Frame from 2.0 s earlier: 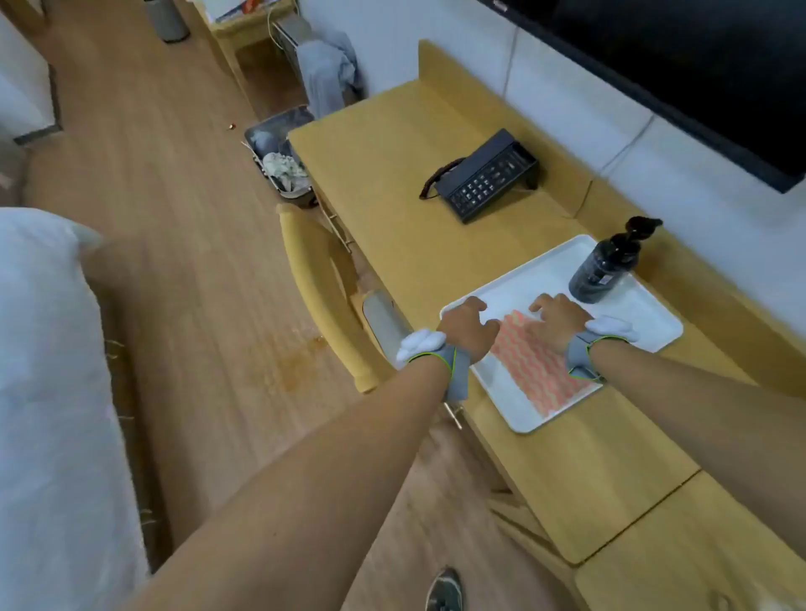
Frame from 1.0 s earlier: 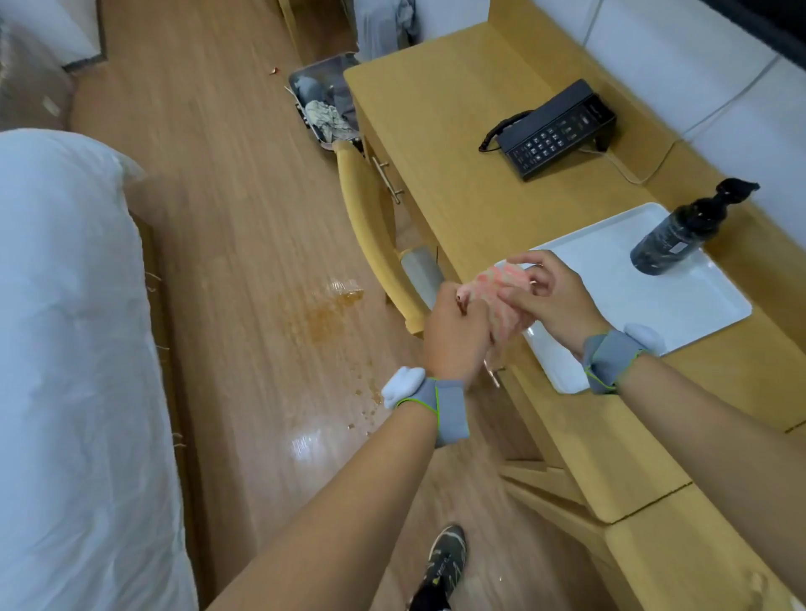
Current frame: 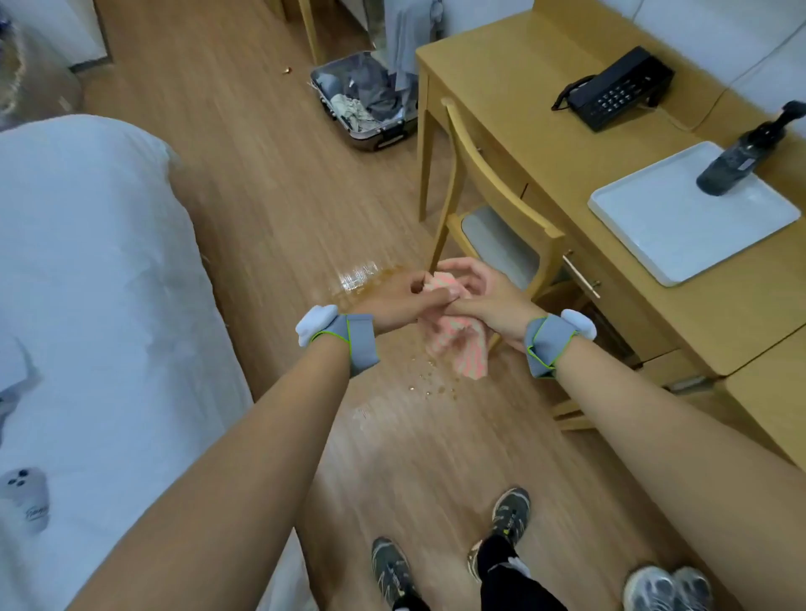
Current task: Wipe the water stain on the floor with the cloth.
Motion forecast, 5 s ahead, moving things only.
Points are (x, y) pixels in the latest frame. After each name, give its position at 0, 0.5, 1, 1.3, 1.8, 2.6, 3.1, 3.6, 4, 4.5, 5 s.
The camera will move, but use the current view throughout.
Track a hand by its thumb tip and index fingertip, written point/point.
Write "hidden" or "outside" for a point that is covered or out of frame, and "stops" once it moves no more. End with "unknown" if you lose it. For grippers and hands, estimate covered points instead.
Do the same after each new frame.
pink striped cloth: (458, 330) (432, 344) (473, 400) (495, 418) (497, 405) (481, 397) (443, 394) (426, 395) (456, 359) (423, 369) (433, 348)
left hand: (454, 292)/(442, 301) (429, 315)/(423, 324) (455, 377)/(455, 380) (486, 397)/(485, 398) (456, 404)/(456, 385) (425, 404)/(412, 375) (416, 389)/(411, 375) (409, 385)/(404, 372) (408, 395)/(389, 370) (405, 395)/(387, 370) (402, 388)/(387, 370)
right hand: (446, 313)/(440, 273) (445, 339)/(443, 344) (479, 393)/(478, 393) (498, 407)/(499, 410) (479, 413)/(488, 398) (460, 407)/(466, 389) (428, 411)/(428, 392) (412, 417)/(409, 400) (439, 370)/(441, 353) (411, 386)/(405, 372) (421, 355)/(419, 340)

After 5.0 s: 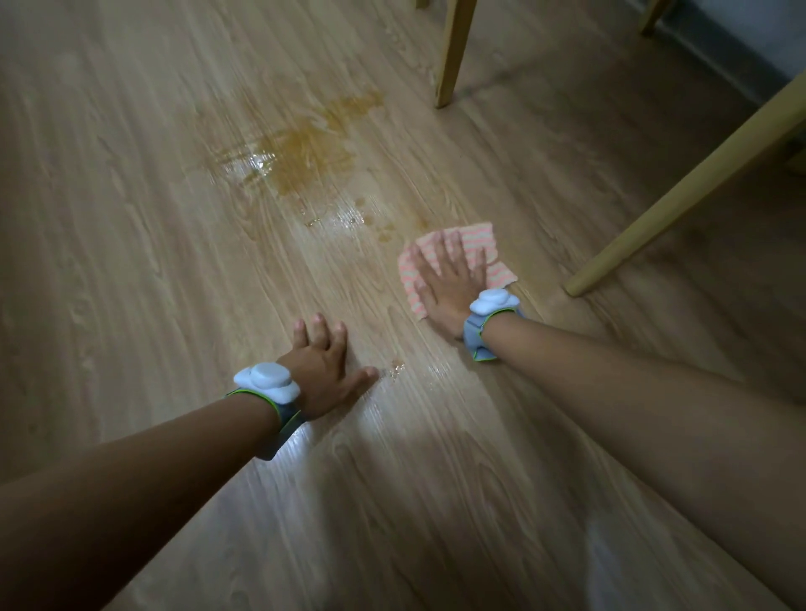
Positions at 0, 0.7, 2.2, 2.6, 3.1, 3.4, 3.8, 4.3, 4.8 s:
pink striped cloth: (453, 266) (437, 233) (426, 272) (376, 243) (360, 207) (327, 232) (345, 217) (360, 250) (319, 217)
left hand: (372, 368)/(337, 321) (361, 371)/(338, 323) (290, 326)/(272, 304) (296, 332)/(274, 309) (296, 332)/(273, 307) (289, 335)/(273, 310) (286, 332)/(268, 304) (228, 308)/(214, 290) (222, 314)/(210, 283)
right hand: (423, 283)/(418, 246) (412, 254)/(398, 218) (403, 293)/(390, 263) (345, 265)/(332, 235) (333, 231)/(321, 200) (308, 253)/(291, 233) (325, 245)/(310, 213) (339, 265)/(333, 232) (290, 232)/(291, 203)

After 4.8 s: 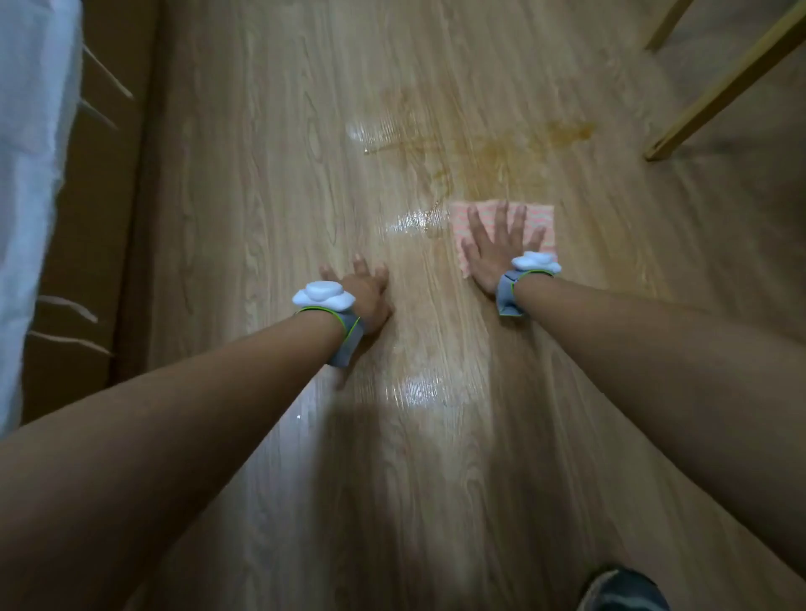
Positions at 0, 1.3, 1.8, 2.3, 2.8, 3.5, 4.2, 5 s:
pink striped cloth: (502, 236) (425, 185) (521, 192) (529, 206) (496, 195) (364, 150) (571, 124) (398, 154)
left hand: (381, 301)/(375, 265) (393, 296)/(378, 259) (422, 253)/(403, 214) (417, 235)/(395, 207) (406, 226)/(392, 203) (383, 237)/(353, 193) stops
right hand: (469, 242)/(477, 212) (398, 209)/(388, 177) (500, 210)/(489, 181) (512, 220)/(497, 196) (484, 220)/(462, 197) (339, 174)/(326, 151) (547, 130)/(552, 110) (389, 178)/(367, 160)

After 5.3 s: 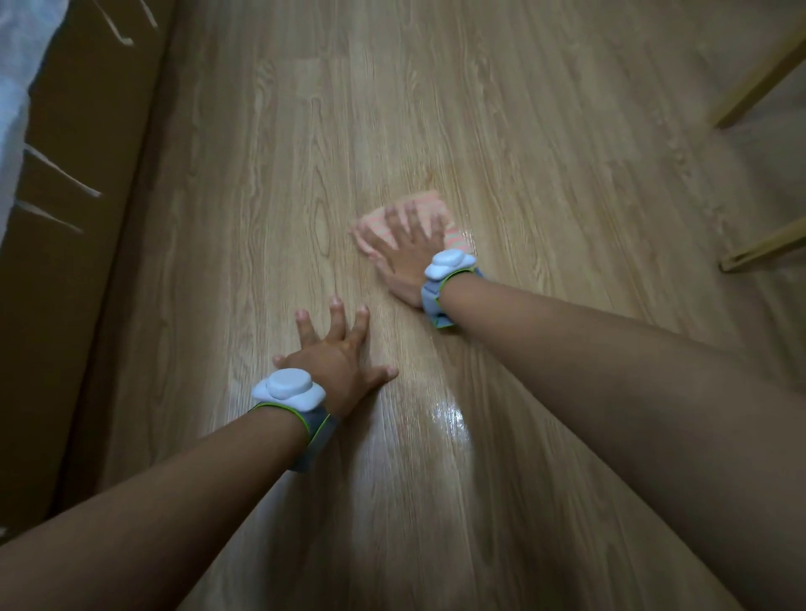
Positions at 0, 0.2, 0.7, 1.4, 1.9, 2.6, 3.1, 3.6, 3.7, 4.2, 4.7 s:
pink striped cloth: (408, 228) (411, 249) (612, 223) (455, 292) (432, 323) (425, 331) (425, 293) (404, 286) (387, 281) (415, 310) (447, 309)
left hand: (397, 367)/(364, 306) (395, 368)/(362, 307) (396, 368)/(365, 306) (385, 338)/(365, 317) (404, 300)/(397, 319) (390, 328)/(399, 323) (363, 296)/(386, 284) (332, 304)/(360, 299) (326, 301)/(360, 284) (396, 304)/(371, 272) (400, 251)/(387, 248)
right hand: (377, 255)/(367, 226) (398, 278)/(376, 251) (583, 229)/(588, 203) (469, 260)/(449, 247) (428, 284)/(392, 305) (433, 316)/(408, 308) (462, 295)/(440, 278) (461, 304)/(438, 300) (444, 307)/(410, 287) (429, 300)/(442, 278) (442, 278)/(458, 299)

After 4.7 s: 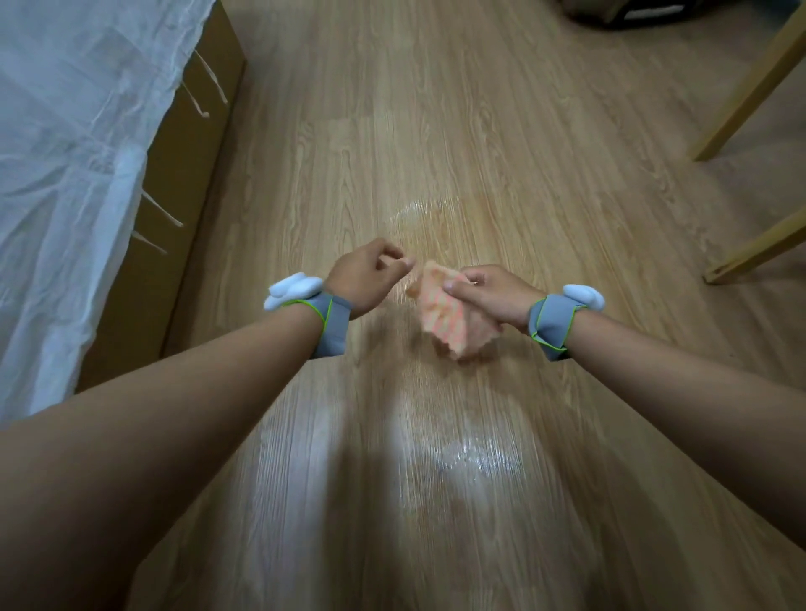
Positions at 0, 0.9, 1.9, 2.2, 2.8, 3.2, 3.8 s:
pink striped cloth: (451, 311) (468, 217) (622, 210) (486, 223) (555, 264) (419, 353) (611, 321)
left hand: (411, 263)/(402, 263) (380, 301)/(354, 276) (380, 302)/(353, 277) (375, 303)/(353, 281) (359, 303)/(351, 282) (381, 313)/(355, 283) (380, 346)/(353, 286)
right hand: (447, 286)/(459, 302) (426, 228)/(438, 209) (577, 214)/(598, 201) (441, 244)/(450, 220) (509, 277)/(519, 255) (386, 410)/(380, 369) (558, 329)/(575, 304)

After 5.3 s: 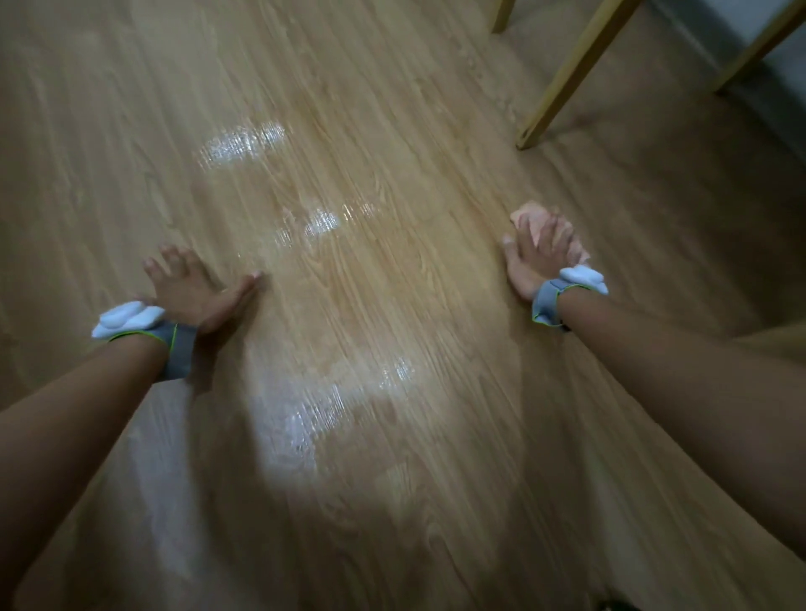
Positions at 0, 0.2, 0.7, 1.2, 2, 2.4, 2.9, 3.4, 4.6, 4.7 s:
pink striped cloth: (549, 234) (488, 269) (411, 358) (380, 394) (460, 388) (450, 433) (619, 427) (641, 434) (462, 286) (447, 266)
left hand: (262, 274)/(186, 251) (262, 263)/(185, 252) (266, 273)/(187, 255) (299, 297)/(229, 265) (422, 379)/(388, 281) (463, 397)/(453, 319) (479, 381)/(477, 325) (560, 415)/(569, 368) (322, 311)/(308, 284) (283, 321)/(267, 301)
right hand: (506, 244)/(523, 223) (443, 306)/(451, 267) (384, 416)/(378, 365) (336, 477)/(342, 407) (404, 466)/(418, 394) (429, 523)/(416, 452) (567, 474)/(577, 421) (569, 485)/(593, 426) (410, 318)/(424, 280) (390, 297)/(405, 259)

